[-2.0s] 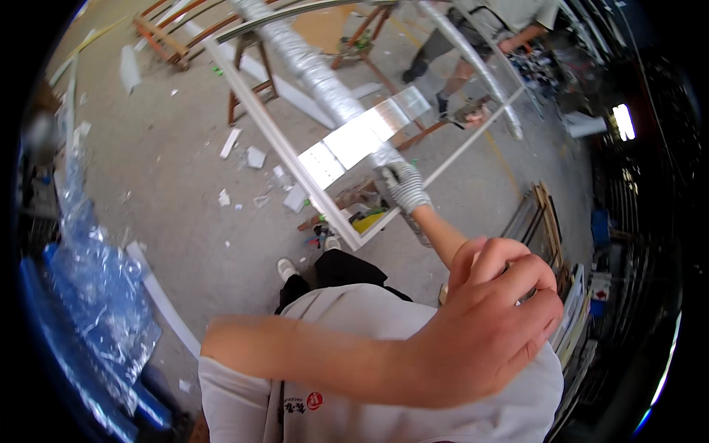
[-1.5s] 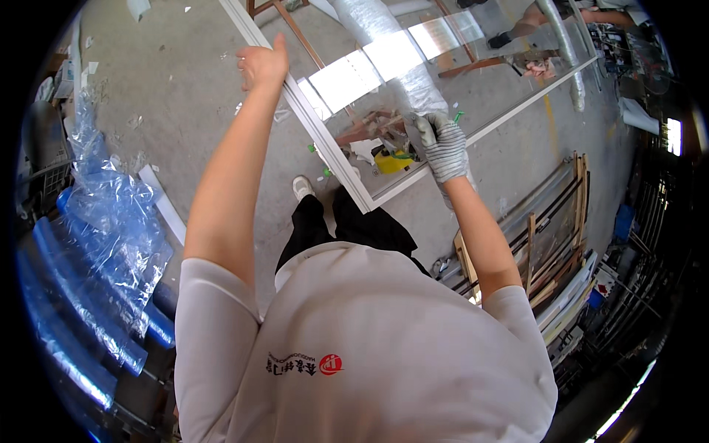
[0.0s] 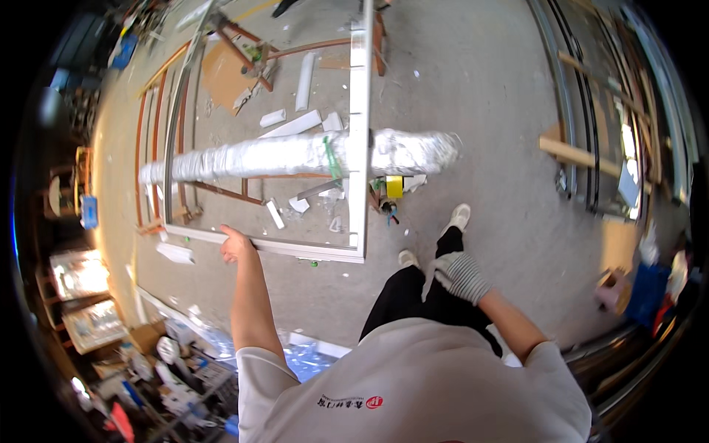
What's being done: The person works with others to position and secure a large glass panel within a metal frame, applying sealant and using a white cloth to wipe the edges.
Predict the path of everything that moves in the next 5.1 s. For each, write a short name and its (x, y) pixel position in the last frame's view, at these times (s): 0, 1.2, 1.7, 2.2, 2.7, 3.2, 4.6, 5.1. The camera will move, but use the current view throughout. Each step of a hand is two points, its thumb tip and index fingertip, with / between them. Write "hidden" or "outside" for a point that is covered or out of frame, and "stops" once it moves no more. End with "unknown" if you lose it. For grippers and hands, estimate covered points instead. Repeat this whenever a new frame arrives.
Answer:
white cloth: (414, 183) (414, 183) (405, 182) (430, 169) (494, 170) (454, 268) (346, 305) (252, 257)
flat metal scraper blade: (319, 189) (319, 189) (319, 189) (319, 189) (319, 189) (319, 189) (310, 195) (315, 144)
left hand: (219, 221)/(228, 241) (355, 82)/(323, 53) unknown
right hand: (438, 272)/(436, 264) (437, 176)/(439, 176) (421, 188)/(420, 183) (451, 187)/(445, 184) (511, 167)/(507, 175) (466, 234)/(471, 237) (330, 191)/(314, 168) (330, 131)/(324, 129)

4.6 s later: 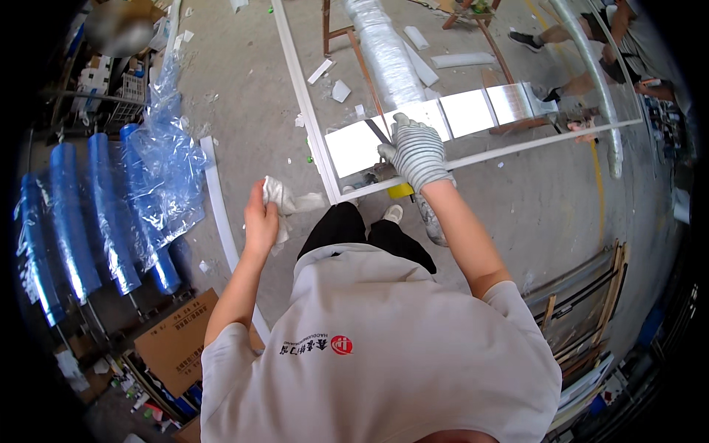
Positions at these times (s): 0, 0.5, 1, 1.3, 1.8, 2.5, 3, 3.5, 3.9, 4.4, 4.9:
white cloth: (286, 203) (283, 86) (284, 114) stops
flat metal scraper blade: (378, 132) (430, 127) (355, 181) (354, 187) (346, 189) (345, 185) hidden hidden hidden hidden hidden
left hand: (268, 201)/(265, 179) (324, 76)/(289, 69) (306, 81)/(281, 71) (307, 82)/(282, 73) (307, 80)/(286, 70) stops
right hand: (387, 147)/(402, 124) (445, 136)/(445, 129) (376, 177)/(365, 180) (370, 182)/(360, 185) (365, 184)/(355, 186) (359, 182)/(354, 182) (358, 188)/(359, 189) (358, 184)/(358, 185) stops

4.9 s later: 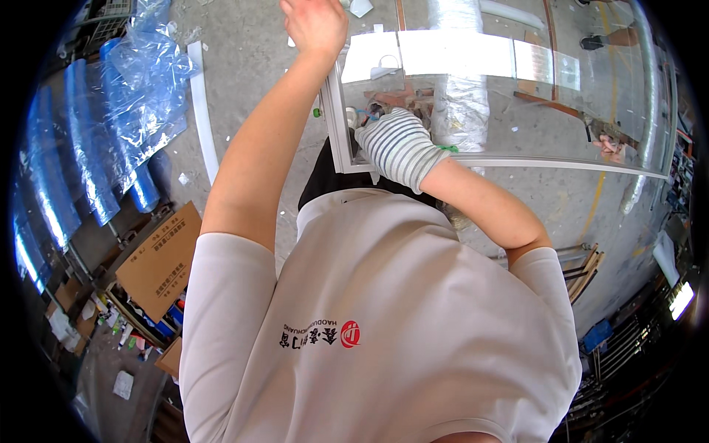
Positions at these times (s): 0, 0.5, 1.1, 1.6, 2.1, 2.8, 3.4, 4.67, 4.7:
white cloth: (291, 42) (293, 41) (283, 169) (309, 182) (294, 176) (282, 187) (291, 180) (297, 194) (298, 193)
flat metal scraper blade: hidden (379, 155) (367, 145) (387, 139) (390, 135) (394, 128) (400, 125) (361, 148) (360, 148)
left hand: outside outside (291, 159)/(287, 162) (372, 184)/(380, 159) (350, 189)/(358, 169) (343, 193)/(348, 159) (349, 178)/(347, 160) (356, 171)/(340, 170) (356, 171)/(340, 170)
right hand: (375, 142)/(376, 141) (385, 151)/(391, 143) (379, 153)/(378, 147) (410, 141)/(408, 136) (410, 139)/(406, 132) (406, 131)/(407, 127) (413, 122)/(410, 122) (382, 142)/(372, 139) (380, 143)/(371, 140)

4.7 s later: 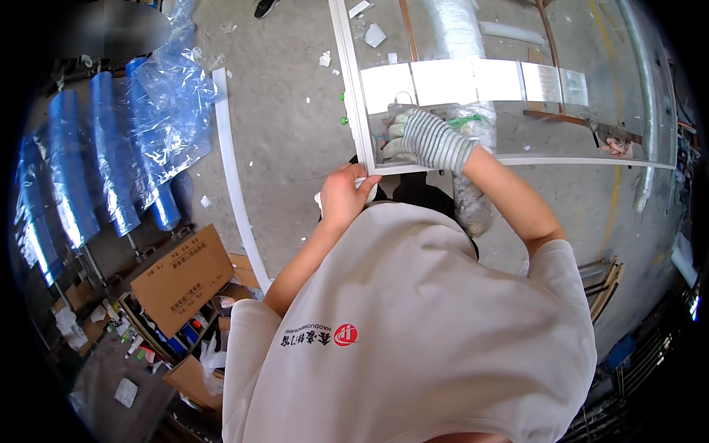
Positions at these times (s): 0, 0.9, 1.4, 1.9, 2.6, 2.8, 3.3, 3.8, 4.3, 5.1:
white cloth: (323, 199) (322, 200) (322, 200) (310, 207) (371, 203) (367, 205) (319, 199) (325, 192) (344, 191) (352, 195)
flat metal scraper blade: (381, 157) (380, 166) (391, 154) (402, 147) (385, 170) (383, 174) (378, 150) (387, 154) (387, 163) (386, 161)
left hand: (378, 178)/(364, 178) (381, 178)/(367, 179) (375, 173)/(365, 178) (364, 198)/(385, 168) (385, 179)/(378, 179) (377, 180)/(372, 183) (323, 180)/(315, 175) (332, 177)/(316, 167) (355, 180)/(345, 170) (361, 183)/(353, 174)
right hand: (400, 151)/(392, 149) (399, 162)/(399, 160) (406, 152)/(401, 146) (414, 146)/(411, 141) (397, 175)/(396, 166) (399, 177)/(397, 168) (400, 151)/(388, 151) (406, 157)/(397, 152) (402, 156)/(412, 148) (393, 155)/(406, 145)

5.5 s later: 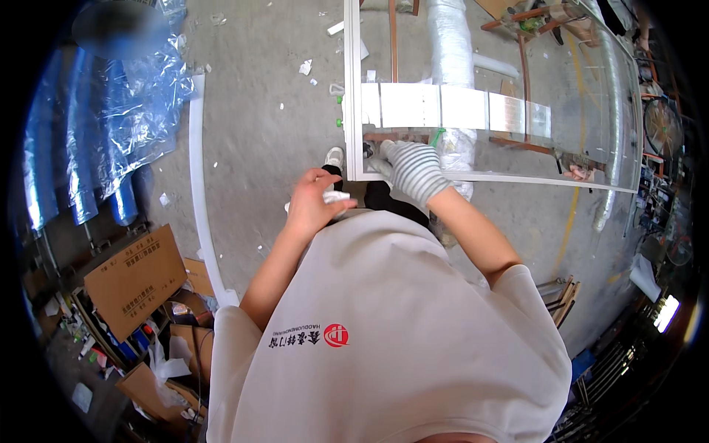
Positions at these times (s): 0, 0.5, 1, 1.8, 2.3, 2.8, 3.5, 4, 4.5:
white cloth: (331, 198) (327, 193) (317, 189) (324, 195) (328, 194) (335, 194) (305, 195) stops
flat metal scraper blade: (369, 165) (366, 165) (363, 162) (367, 160) (375, 161) (377, 165) (380, 168) (389, 148) (375, 161)
left hand: (346, 201)/(337, 180) (341, 200)/(332, 187) (329, 190)/(320, 179) (336, 195)/(328, 182) (341, 195)/(335, 183) (349, 196)/(342, 183) (361, 196)/(365, 167) (340, 198)/(330, 187) (341, 201)/(343, 171)
right hand: (378, 162)/(391, 158) (381, 162)/(380, 156) (377, 163)/(368, 156) (377, 157)/(373, 152) (390, 163)/(385, 159) (394, 168)/(384, 162) (399, 167)/(400, 156) (407, 161)/(403, 151) (390, 161)/(386, 156)

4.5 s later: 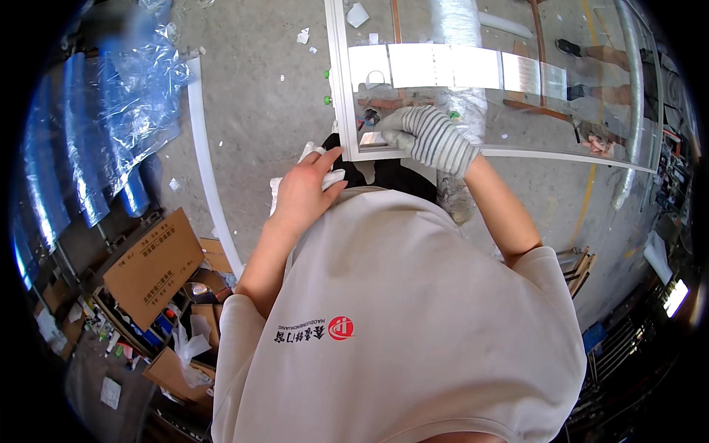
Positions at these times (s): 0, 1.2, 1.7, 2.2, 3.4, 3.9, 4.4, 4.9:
white cloth: (305, 177) (309, 172) (309, 171) (311, 173) (320, 141) (292, 269) (276, 293) (238, 315)
flat metal scraper blade: (372, 138) (364, 139) (374, 129) (411, 124) (385, 153) (333, 195) (257, 277) (219, 289)
left hand: (339, 183)/(339, 152) (346, 179)/(342, 141) (351, 186)/(351, 145) (353, 189)/(344, 172) (333, 150)/(334, 136) (314, 259)/(299, 247) (274, 304)/(269, 297) (239, 313)/(230, 311)
right hand: (389, 137)/(385, 132) (379, 139)/(373, 135) (391, 132)/(384, 126) (428, 127)/(424, 117) (397, 165)/(402, 163) (336, 198)/(343, 198) (261, 280)/(260, 273) (218, 291)/(219, 286)

